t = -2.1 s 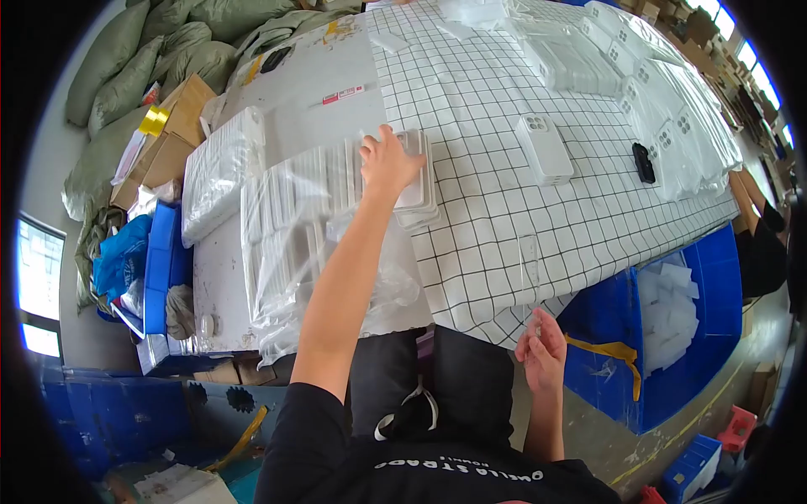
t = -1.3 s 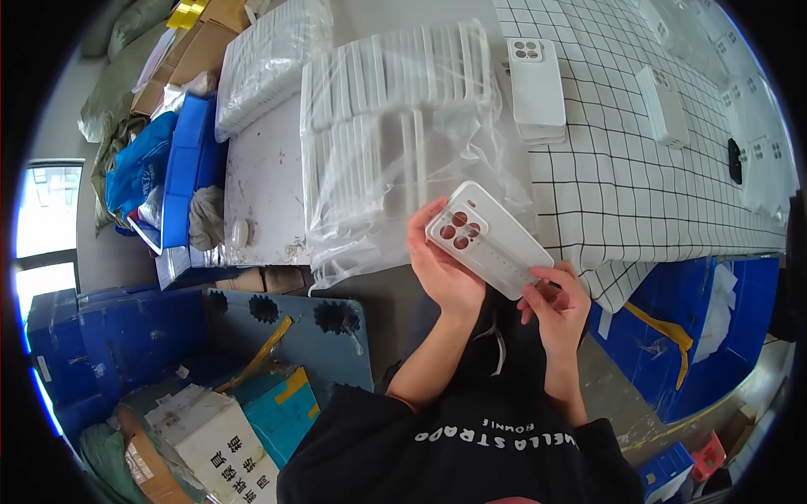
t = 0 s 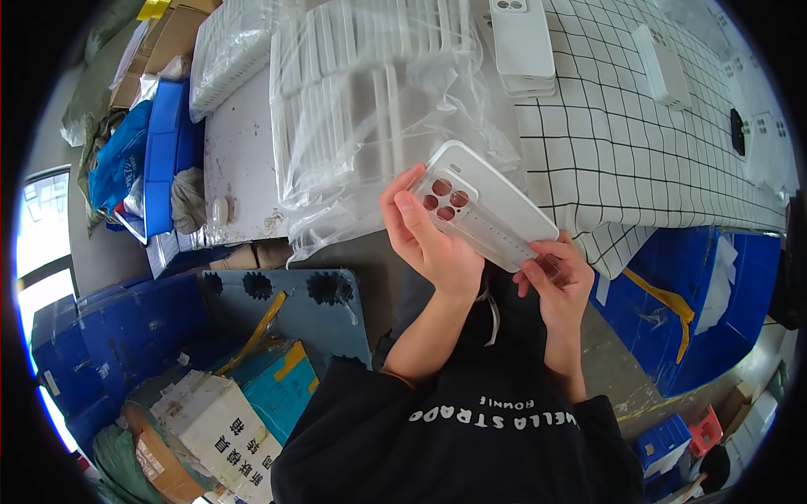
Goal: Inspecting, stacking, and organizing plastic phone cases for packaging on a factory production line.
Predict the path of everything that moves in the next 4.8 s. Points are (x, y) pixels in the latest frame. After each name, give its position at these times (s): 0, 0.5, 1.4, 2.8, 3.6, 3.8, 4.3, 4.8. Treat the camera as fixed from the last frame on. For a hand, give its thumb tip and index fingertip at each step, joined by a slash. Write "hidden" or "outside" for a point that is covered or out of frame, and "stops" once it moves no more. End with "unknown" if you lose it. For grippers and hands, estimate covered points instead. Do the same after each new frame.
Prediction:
clear plastic ruler: (484, 231) (473, 226) (658, 131) (646, 52) (596, 31) (592, 24) (622, 71) (503, 222)
white phone case: (483, 207) (467, 206) (597, 171) (668, 63) stops
white phone case: (522, 35) (522, 35) (522, 35) (522, 35) (522, 35) (525, 32) (528, 85) (508, 178)
left hand: (394, 195)/(417, 169) (378, 187)/(401, 160) (615, 148)/(603, 118) (545, 218)/(559, 222) (539, 231)/(552, 234) (533, 222)/(548, 226) (480, 189)/(490, 151) (423, 167)/(427, 122)
right hand: (525, 262)/(532, 245) (518, 259)/(538, 247) (614, 241)/(661, 188) (590, 67)/(623, 47) (542, 65)/(573, 41) (546, 61)/(569, 35) (586, 139)/(615, 82) (537, 271)/(547, 238)

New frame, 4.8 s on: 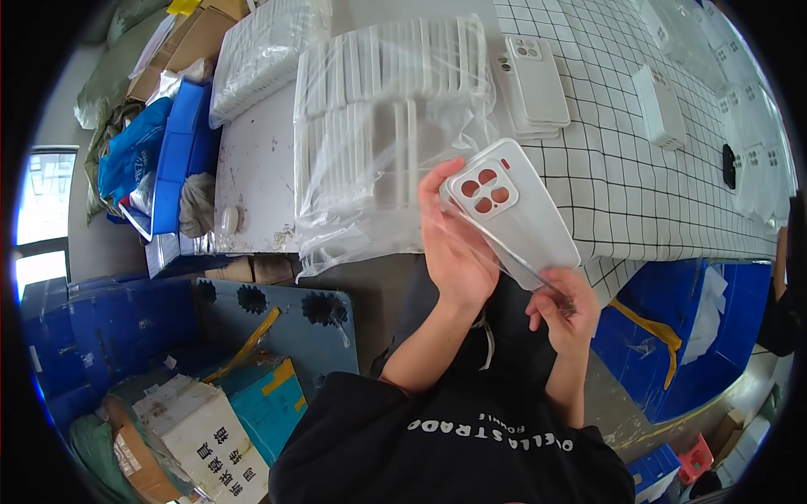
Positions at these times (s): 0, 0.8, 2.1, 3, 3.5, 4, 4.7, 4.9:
clear plastic ruler: (504, 252) (578, 98) (540, 65) (548, 71) (673, 206) (620, 171) (670, 92) (673, 90)
white phone case: (514, 212) (584, 52) (528, 38) (529, 65) (616, 143) (633, 179) (669, 101) (668, 101)
left hand: (441, 197)/(447, 157) (498, 27)/outside (474, 58)/(446, 35) (467, 60)/(443, 38) (565, 103)/(558, 79) (597, 130)/(594, 116) (521, 90)/(539, 87) (527, 97)/(540, 93)
right hand: (534, 298)/(544, 268) (613, 171)/(650, 130) (615, 69)/(617, 56) (632, 89)/(619, 85) (664, 252)/(672, 216) (614, 246)/(661, 188) (662, 118)/(689, 115) (666, 116)/(693, 115)

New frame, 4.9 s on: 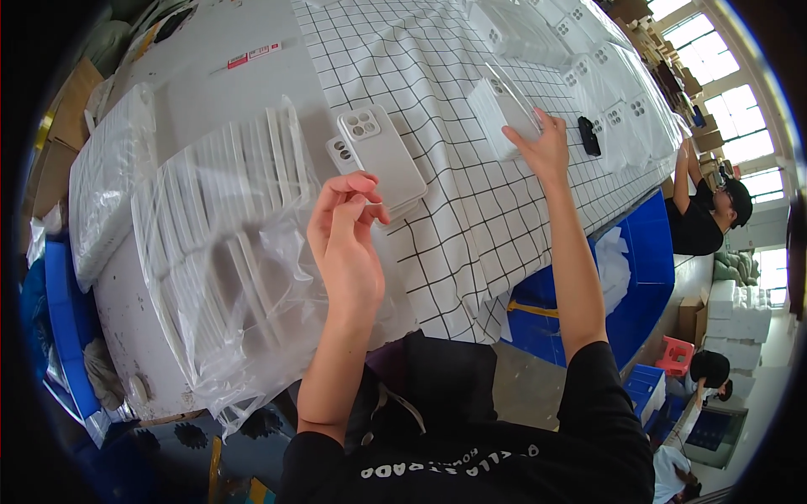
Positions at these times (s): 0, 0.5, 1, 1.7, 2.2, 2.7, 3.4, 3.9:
clear plastic ruler: (514, 97) (395, 122) (485, 144) (346, 177) (281, 213) (277, 219) (373, 202) (525, 110)
white phone case: (382, 154) (382, 153) (370, 183) (289, 188) (242, 184) (259, 183) (361, 175) (520, 111)
left hand: (355, 198)/(368, 188) (353, 196)/(356, 189) (329, 179)/(312, 150) (260, 203)/(245, 163) (203, 227)/(195, 197) (188, 231)/(186, 204) (263, 192)/(263, 158) (327, 185)/(355, 187)
right hand: (512, 127)/(541, 112) (385, 190)/(425, 161) (406, 231)/(446, 193) (405, 207)/(399, 164) (342, 215)/(347, 178) (338, 222)/(353, 169) (376, 251)/(391, 157) (517, 140)/(553, 130)

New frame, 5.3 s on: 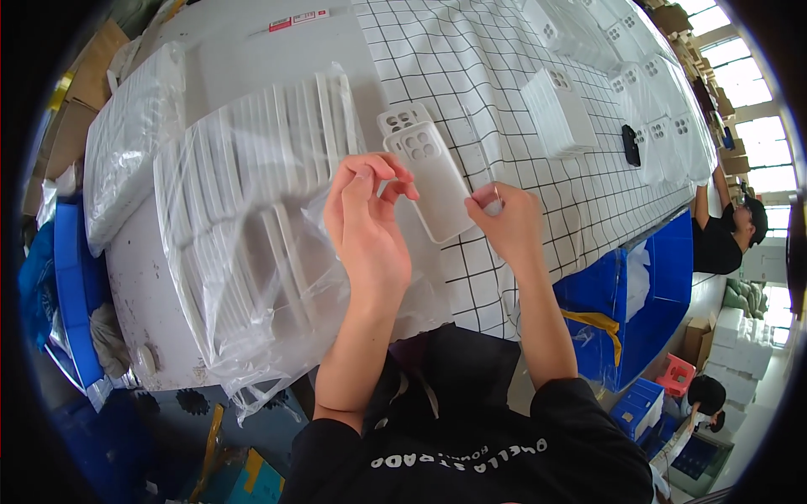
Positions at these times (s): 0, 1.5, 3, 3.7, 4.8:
clear plastic ruler: (487, 157) (440, 227) (381, 217) (557, 149) (601, 106)
white phone case: (431, 183) (422, 206) (393, 190) (458, 200) (567, 106)
left hand: (361, 172)/(383, 183) (382, 163)/(424, 141) (282, 177)/(310, 143) (385, 175)/(393, 136) (402, 176)/(431, 192)
right hand: (472, 204)/(478, 197) (443, 268)/(453, 207) (468, 248)/(455, 252) (529, 237)/(522, 219) (585, 121)/(593, 126)

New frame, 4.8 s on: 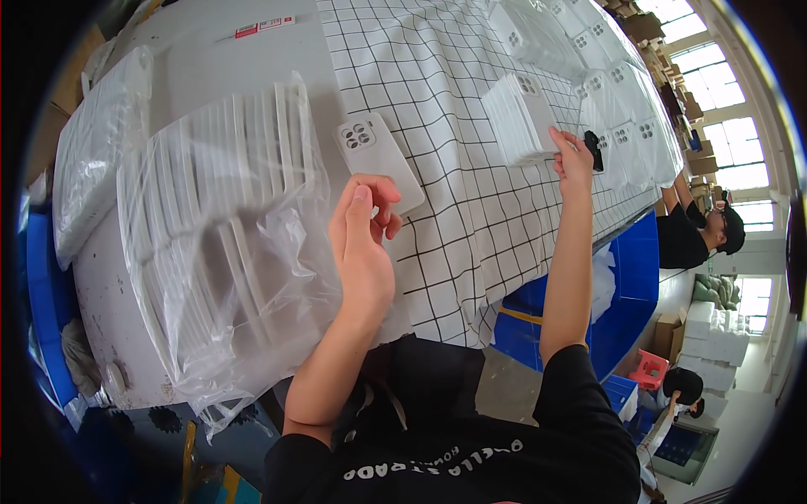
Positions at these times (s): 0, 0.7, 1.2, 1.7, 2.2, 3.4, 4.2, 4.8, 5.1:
clear plastic ruler: (567, 113) (591, 122) (380, 159) (528, 134) (532, 201) (408, 231) (402, 219) (380, 222) (464, 211)
white phone case: (380, 160) (380, 160) (381, 163) (438, 160) (402, 206) (396, 222) (398, 208) (397, 202) (434, 209)
left hand: (361, 187)/(391, 203) (366, 189)/(390, 205) (306, 200)/(337, 212) (295, 202)/(328, 202) (335, 177)/(353, 149) (356, 174)/(364, 146) (363, 176)/(360, 142) (296, 170)/(307, 140) (339, 187)/(328, 149)
right hand: (551, 128)/(559, 134) (571, 129)/(575, 146) (392, 196)/(411, 169) (482, 217)/(447, 192) (449, 273)/(478, 215) (449, 281)/(453, 245) (429, 260)/(428, 230) (451, 270)/(464, 244) (478, 259)/(471, 242)

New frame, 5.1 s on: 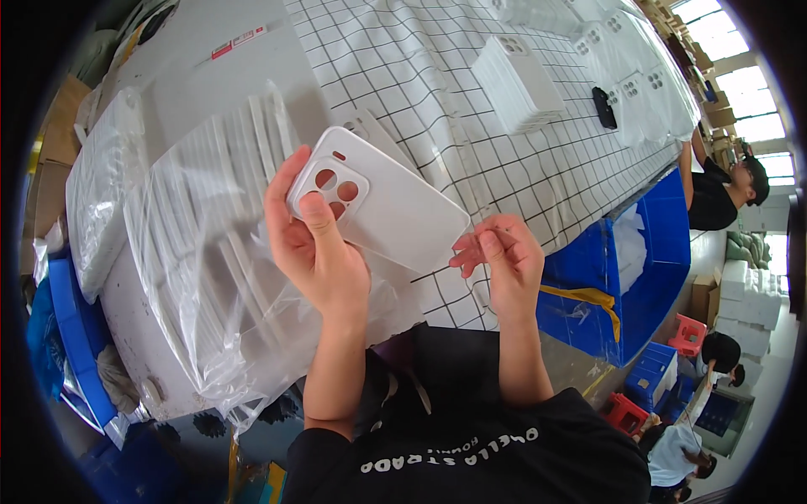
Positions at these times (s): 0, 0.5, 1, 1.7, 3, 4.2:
clear plastic ruler: (460, 189) (489, 178) (602, 73) (564, 55) (411, 122) (458, 306)
white phone case: (380, 202) (443, 209) (576, 88) (530, 61) (535, 70) (535, 70)
white phone case: (376, 135) (376, 135) (376, 135) (376, 135) (376, 135) (467, 294)
left hand: (307, 190)/(296, 153) (394, 180)/(391, 151) (374, 176)/(404, 154) (371, 186)/(410, 190) (361, 191)/(396, 189) (397, 270)/(411, 235)
right hand: (482, 238)/(472, 222) (462, 263)/(485, 198) (556, 125)/(594, 107) (524, 88)/(559, 75) (391, 200)/(411, 130) (478, 326)/(479, 302)

